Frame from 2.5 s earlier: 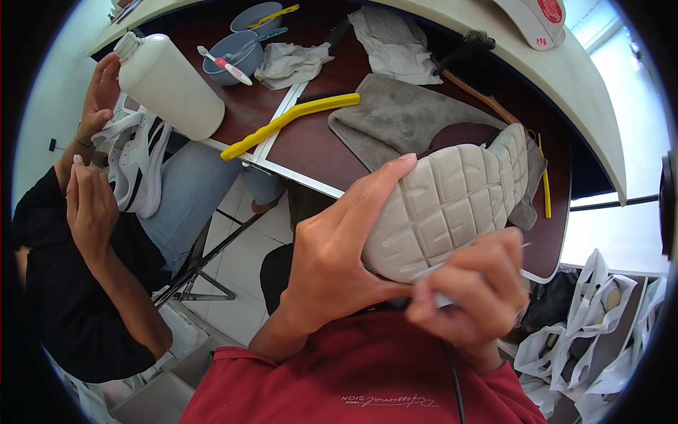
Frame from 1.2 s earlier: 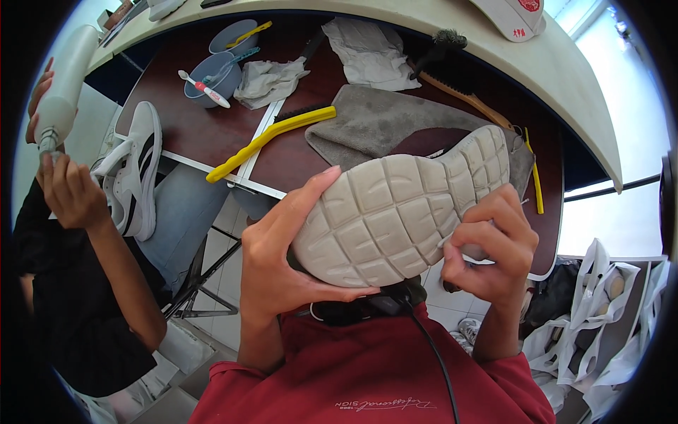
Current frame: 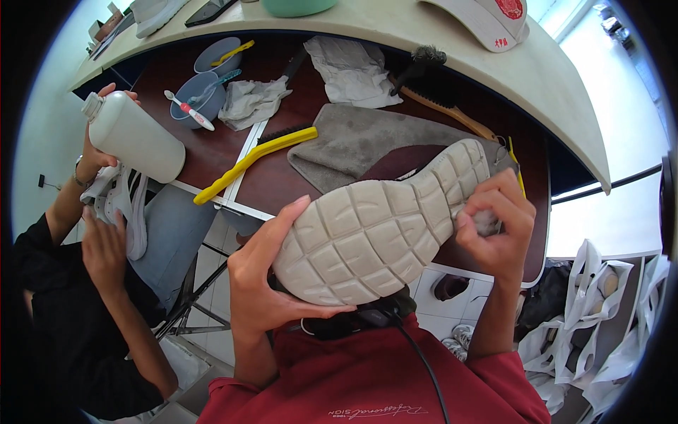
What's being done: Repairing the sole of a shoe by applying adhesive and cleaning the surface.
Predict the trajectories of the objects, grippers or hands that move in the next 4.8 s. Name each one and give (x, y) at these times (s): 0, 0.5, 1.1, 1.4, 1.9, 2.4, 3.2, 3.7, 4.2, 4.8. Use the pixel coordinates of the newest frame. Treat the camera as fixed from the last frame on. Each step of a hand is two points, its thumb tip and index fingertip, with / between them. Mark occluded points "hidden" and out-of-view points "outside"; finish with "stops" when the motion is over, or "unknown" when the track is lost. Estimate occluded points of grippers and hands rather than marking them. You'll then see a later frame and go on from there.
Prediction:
maroon sneaker with beige sole: (387, 225) (387, 228) (384, 228) (385, 229) (383, 231) (386, 232) (399, 222) (399, 219) (392, 213) (306, 167)
white tissue wad with thin swab stick: (484, 222) (474, 227) (447, 244) (500, 202) (458, 212) (489, 191) (515, 180) (524, 189) (507, 225) (453, 237)
left hand: (349, 302)/(301, 201) (351, 299)/(308, 205) (356, 302)/(309, 201) (352, 304)/(306, 206) (350, 303)/(309, 214) (350, 301)/(310, 217) (335, 292)/(327, 223) (379, 275)/(373, 218) (354, 277)/(380, 238) (272, 220)/(284, 172)
right hand: (462, 219)/(470, 212) (448, 226)/(457, 221) (429, 233)/(433, 228) (474, 197)/(483, 195) (435, 208)/(443, 200) (470, 185)/(476, 179) (508, 171)/(507, 166) (527, 176)/(511, 181) (529, 208)/(501, 229) (482, 193)/(451, 221)

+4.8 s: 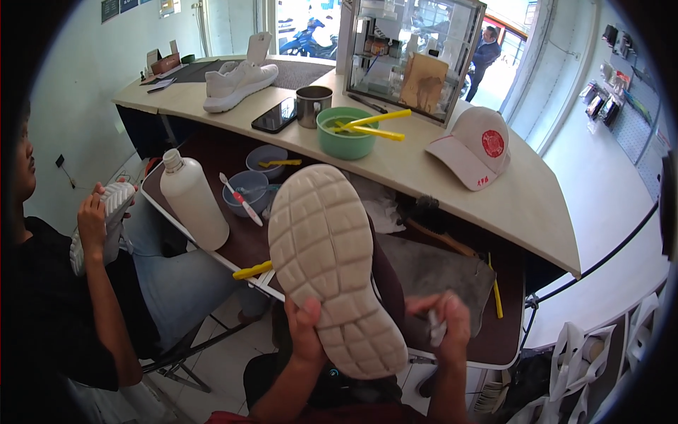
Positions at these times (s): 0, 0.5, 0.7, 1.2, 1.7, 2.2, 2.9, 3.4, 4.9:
maroon sneaker with beige sole: (334, 270) (343, 255) (342, 260) (340, 266) (380, 266) (391, 268) (393, 279) (407, 276) (420, 275)
white tissue wad with thin swab stick: (435, 326) (449, 306) (432, 313) (407, 320) (421, 319) (426, 280) (424, 275) (441, 258) (476, 245)
left hand: (306, 302)/(314, 270) (337, 277)/(303, 236) (334, 282)/(293, 234) (355, 182)/(316, 143) (418, 199)/(381, 175) (435, 201)/(404, 177) (470, 220)/(453, 189) (477, 217)/(465, 194) (478, 215)/(466, 192)
right hand: (457, 295)/(434, 316) (452, 298)/(449, 271) (408, 309)/(409, 288) (377, 320)/(384, 302) (395, 323)/(400, 303) (403, 285)/(407, 278) (407, 286)/(409, 281) (426, 263)/(431, 256) (459, 253)/(464, 243)

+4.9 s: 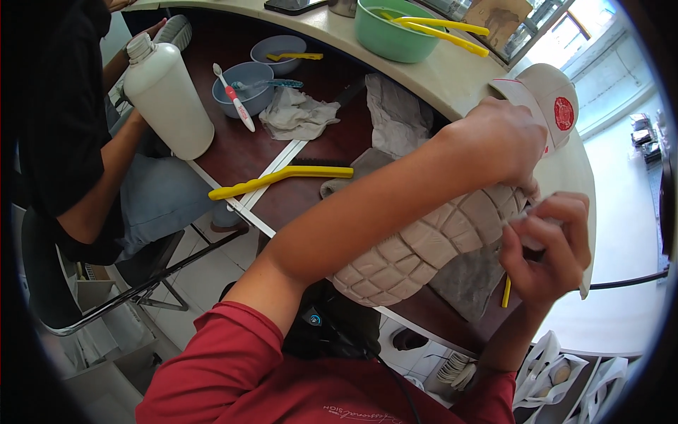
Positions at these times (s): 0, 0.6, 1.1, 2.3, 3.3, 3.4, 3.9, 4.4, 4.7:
maroon sneaker with beige sole: (440, 233) (417, 225) (433, 227) (425, 227) (413, 232) (412, 229) (409, 231) (413, 226) (425, 220)
white tissue wad with thin swab stick: (530, 233) hidden hidden (484, 243) (445, 250) (467, 226) (461, 232) (455, 238) (522, 244)
left hand: (527, 189)/(520, 155) (516, 183)/(511, 154) (518, 188)/(508, 164) (525, 190)/(519, 157) (524, 185)/(515, 155) (527, 182)/(517, 154) (526, 192)/(518, 164) (520, 191)/(509, 164) (518, 190)/(506, 163)
right hand: (505, 232)/(519, 225) (456, 260)/(458, 243) (464, 254)/(462, 237) (461, 267)/(470, 251) (427, 265)/(432, 250) (431, 242)/(441, 230) (400, 252)/(402, 240) (424, 238)/(437, 226) (499, 241)/(511, 224)

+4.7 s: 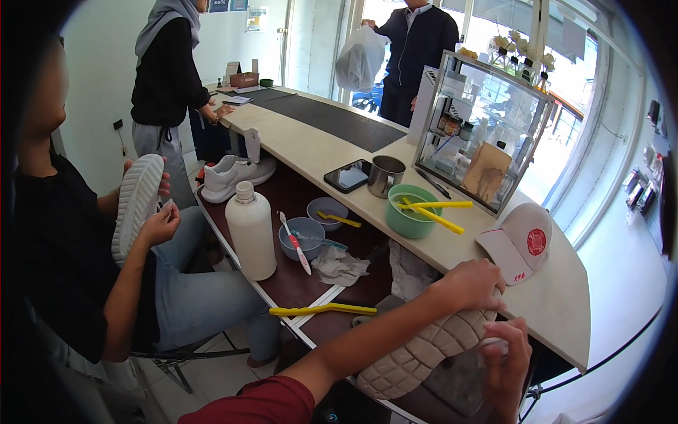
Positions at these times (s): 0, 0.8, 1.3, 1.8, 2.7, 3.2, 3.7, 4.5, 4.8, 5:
maroon sneaker with beige sole: (429, 344) (422, 332) (398, 322) (394, 324) (403, 327) (414, 327) (437, 326) (427, 320) (424, 322) (421, 322)
white tissue wad with thin swab stick: (493, 346) (448, 393) (442, 371) (439, 372) (432, 360) (441, 372) (451, 375) (451, 356) stops
left hand: (501, 312)/(493, 294) (484, 290)/(475, 267) (452, 258)/(429, 241) (447, 255)/(426, 239) (448, 252)/(426, 243) (409, 397)/(385, 307) (414, 380)/(438, 320) (403, 378)/(431, 314) (402, 376)/(428, 312) (398, 378)/(420, 310)
right hand: (474, 346)/(486, 335) (450, 382)/(454, 368) (427, 364)/(435, 360) (424, 363)/(428, 360) (414, 364)/(417, 364) (422, 373)/(427, 371) (437, 362)/(444, 361) (434, 364)/(440, 359) stops

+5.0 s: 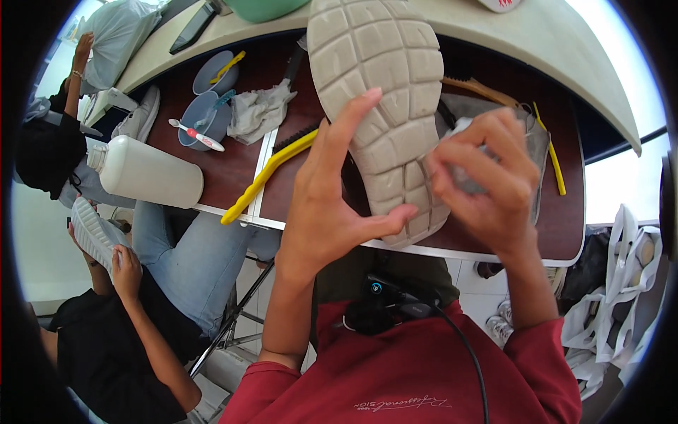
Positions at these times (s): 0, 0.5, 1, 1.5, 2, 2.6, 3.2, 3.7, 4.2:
maroon sneaker with beige sole: (383, 117) (369, 122) (382, 124) (397, 120) (403, 118) (408, 121) stops
white tissue wad with thin swab stick: (464, 143) (489, 149) (460, 156) (453, 155) (443, 156) (449, 151) (453, 160) (441, 160) (439, 159)
left hand: (406, 216)/(367, 100) (401, 220)/(332, 91) (407, 215)/(356, 91) (414, 202)/(386, 88) (420, 188)/(401, 80) (423, 186)/(406, 78) (424, 185)/(412, 82) (422, 180)/(410, 79) (420, 178)/(412, 84)
right hand: (445, 167)/(445, 157) (471, 149)/(478, 142) (445, 162)/(446, 153) (427, 173)/(429, 164) (413, 166)/(423, 162) (427, 165)/(433, 161) (422, 168)/(430, 168) (414, 167)/(419, 167) (411, 170)/(417, 172)

